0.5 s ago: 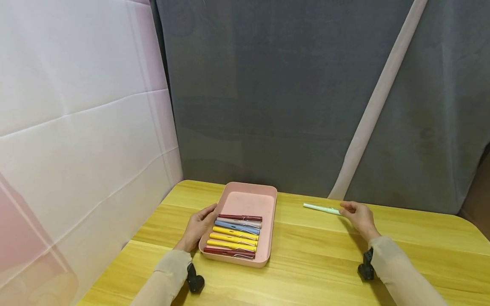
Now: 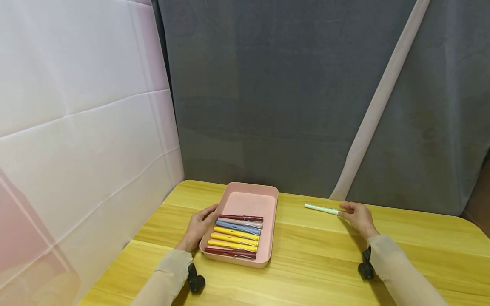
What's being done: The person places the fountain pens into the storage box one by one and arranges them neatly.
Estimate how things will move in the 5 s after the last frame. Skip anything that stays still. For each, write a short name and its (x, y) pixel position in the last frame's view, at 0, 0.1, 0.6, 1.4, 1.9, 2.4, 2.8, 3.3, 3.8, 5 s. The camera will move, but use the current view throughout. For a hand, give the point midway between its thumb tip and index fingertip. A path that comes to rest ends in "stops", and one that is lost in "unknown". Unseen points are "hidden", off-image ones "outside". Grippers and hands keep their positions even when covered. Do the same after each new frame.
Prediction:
mint green fountain pen: (326, 210) (326, 210) (326, 210) (325, 209) (324, 206) (321, 203) (316, 199) (301, 197) (292, 197) (283, 200)
right hand: (328, 210) (327, 210) (326, 211) (324, 213) (323, 212) (319, 209) (314, 207) (300, 205) (292, 204) (285, 202)

